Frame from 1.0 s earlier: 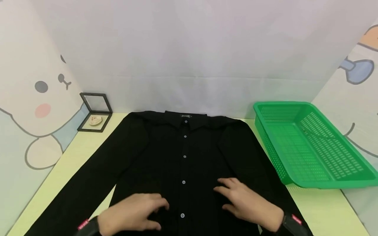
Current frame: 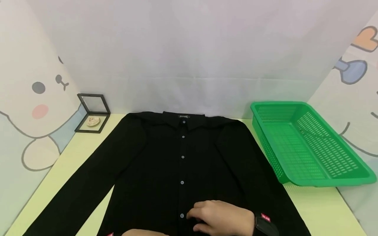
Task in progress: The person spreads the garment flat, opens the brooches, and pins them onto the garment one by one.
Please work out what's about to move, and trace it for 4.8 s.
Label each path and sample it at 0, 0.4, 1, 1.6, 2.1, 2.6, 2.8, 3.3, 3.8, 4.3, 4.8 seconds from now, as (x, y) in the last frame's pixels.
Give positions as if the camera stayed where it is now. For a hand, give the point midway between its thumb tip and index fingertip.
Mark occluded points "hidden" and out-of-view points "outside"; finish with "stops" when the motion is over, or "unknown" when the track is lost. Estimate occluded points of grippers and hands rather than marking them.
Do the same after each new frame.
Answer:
left hand: (134, 235) (197, 230) (168, 132) (145, 118) (146, 125) (157, 123) (151, 117) (141, 114) (136, 120) (147, 123) (151, 131)
right hand: (193, 224) (187, 219) (210, 128) (225, 122) (230, 124) (222, 123) (227, 121) (232, 117) (232, 122) (226, 126) (220, 132)

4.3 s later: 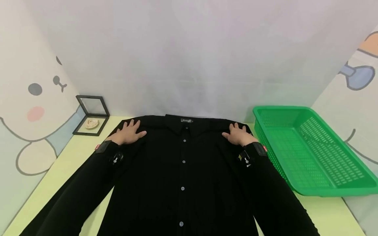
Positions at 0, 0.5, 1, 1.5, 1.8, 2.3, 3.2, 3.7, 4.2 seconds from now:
left hand: (147, 126) (151, 134) (161, 145) (167, 161) (167, 177) (130, 173) (122, 183) stops
right hand: (227, 129) (221, 136) (213, 144) (214, 156) (222, 161) (239, 175) (249, 189) (254, 199) (255, 202)

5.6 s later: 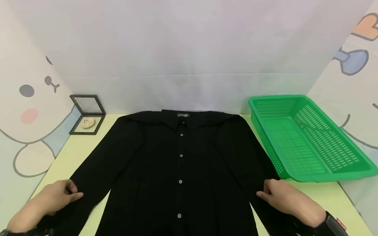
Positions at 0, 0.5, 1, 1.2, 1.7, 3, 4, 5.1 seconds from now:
right hand: (264, 195) (247, 184) (221, 145) (219, 128) (222, 123) (222, 129) (206, 127) (221, 147)

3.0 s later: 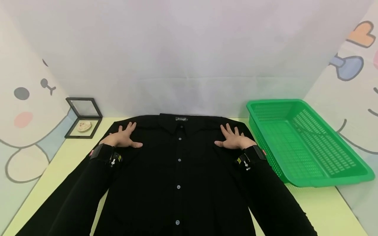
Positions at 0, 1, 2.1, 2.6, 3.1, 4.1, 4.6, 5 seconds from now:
left hand: (141, 133) (165, 130) (143, 158) (143, 178) (129, 187) (143, 187) (159, 170) (170, 166)
right hand: (220, 133) (204, 131) (219, 151) (234, 170) unknown

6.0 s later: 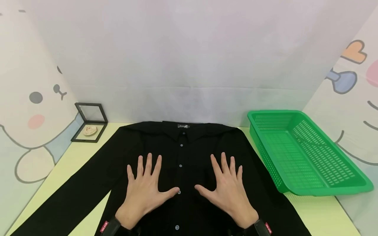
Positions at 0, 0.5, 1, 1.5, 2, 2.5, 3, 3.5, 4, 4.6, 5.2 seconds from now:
round pin brooch: (90, 130) (90, 130) (90, 130) (90, 129) (89, 128) (89, 128) (89, 128) (88, 126) (94, 128) (128, 142) (177, 156)
left hand: (173, 172) (154, 156) (133, 136) (115, 124) (104, 122) (101, 127) (97, 129) (87, 129) (95, 128) (128, 140) (180, 153)

